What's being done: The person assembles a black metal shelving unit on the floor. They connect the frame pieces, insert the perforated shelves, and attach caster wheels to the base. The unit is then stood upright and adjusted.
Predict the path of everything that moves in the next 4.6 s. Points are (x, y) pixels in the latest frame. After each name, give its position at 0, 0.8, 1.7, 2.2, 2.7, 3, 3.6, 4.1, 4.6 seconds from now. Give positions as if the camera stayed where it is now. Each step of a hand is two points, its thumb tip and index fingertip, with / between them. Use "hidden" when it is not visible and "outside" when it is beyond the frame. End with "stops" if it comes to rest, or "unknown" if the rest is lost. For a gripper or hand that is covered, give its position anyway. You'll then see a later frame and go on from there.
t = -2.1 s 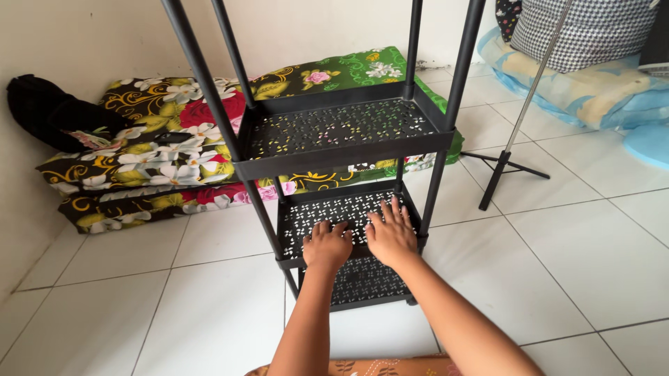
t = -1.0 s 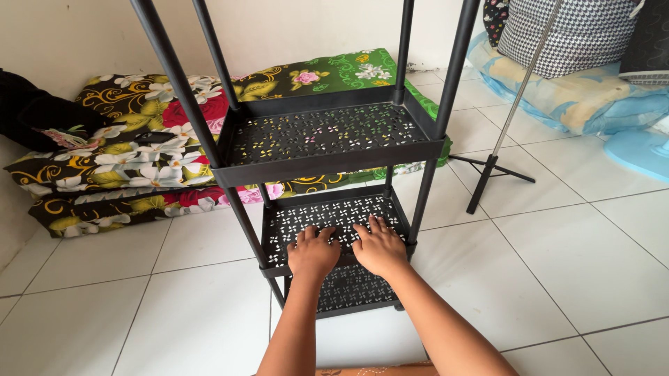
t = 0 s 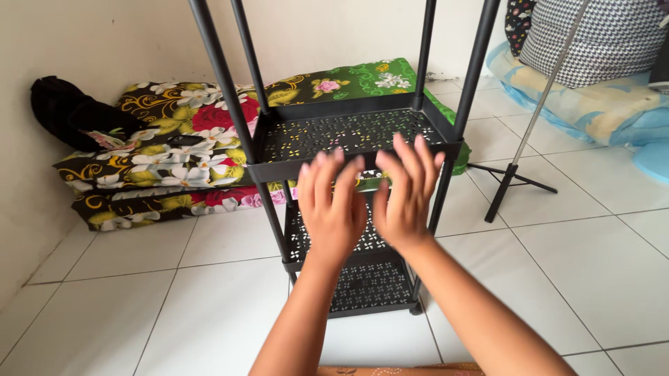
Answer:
black tiered shelving cart: (353, 155) (357, 150) (360, 158) (361, 158) (358, 159) (357, 160) (345, 150) (336, 155) (321, 161)
left hand: (351, 186)/(357, 163) (358, 147)/(353, 149) (277, 190)/(282, 197) (281, 190)/(284, 204) (278, 192)/(284, 201) (276, 195)/(278, 192) (335, 184)/(302, 163) (411, 171)/(350, 146) (292, 162)/(273, 139)
right hand: (384, 181)/(382, 158) (372, 149)/(378, 155) (433, 180)/(433, 201) (435, 182)/(435, 201) (431, 185)/(433, 203) (430, 187)/(431, 205) (406, 208)/(414, 211) (368, 235)/(376, 223) (406, 175)/(403, 166)

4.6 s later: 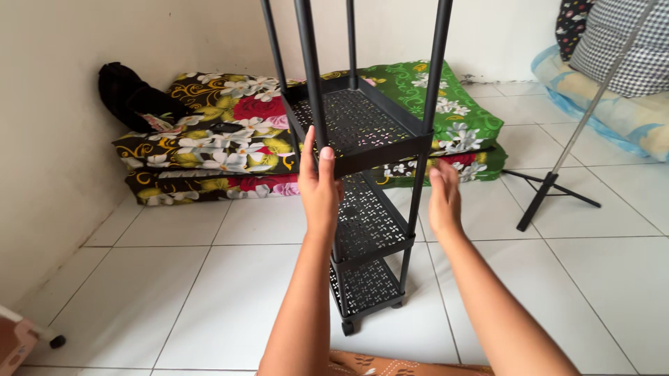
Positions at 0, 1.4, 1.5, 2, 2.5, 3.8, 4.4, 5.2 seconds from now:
black tiered shelving cart: (355, 151) (360, 158) (357, 159) (364, 159) (407, 157) (373, 136) stops
left hand: (329, 150)/(313, 128) (373, 108)/(335, 75) (424, 78)/(378, 45) (453, 41)/(443, 77) (466, 37)/(447, 71) (306, 200)/(309, 190) (302, 196)/(304, 183) (301, 194)/(303, 181)
right hand: (436, 171)/(434, 163) (412, 182)/(399, 199) (412, 184)/(396, 194) (410, 189)/(397, 194) (413, 188)/(405, 193) (434, 176)/(441, 177) (439, 174)/(438, 177) (440, 210)/(457, 198)

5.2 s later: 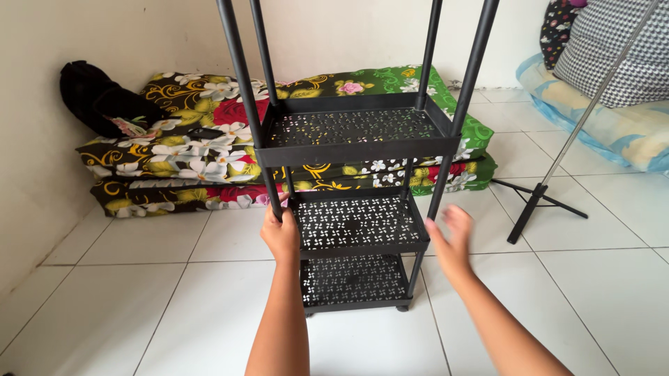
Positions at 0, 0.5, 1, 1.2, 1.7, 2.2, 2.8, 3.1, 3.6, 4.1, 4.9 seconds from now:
black tiered shelving cart: (358, 149) (364, 151) (347, 157) (344, 148) (344, 148) (385, 154) (447, 176) (510, 184) outside outside outside
left hand: (284, 210)/(286, 195) (290, 220)/(292, 215) (270, 225)/(268, 223) (269, 227)/(255, 218) (331, 255)/(322, 247) (363, 259)/(352, 249) (415, 272)/(404, 262) (466, 279)/(455, 269) (645, 340)/outside outside outside
right hand: (431, 226)/(448, 213) (518, 344)/(532, 328) unknown

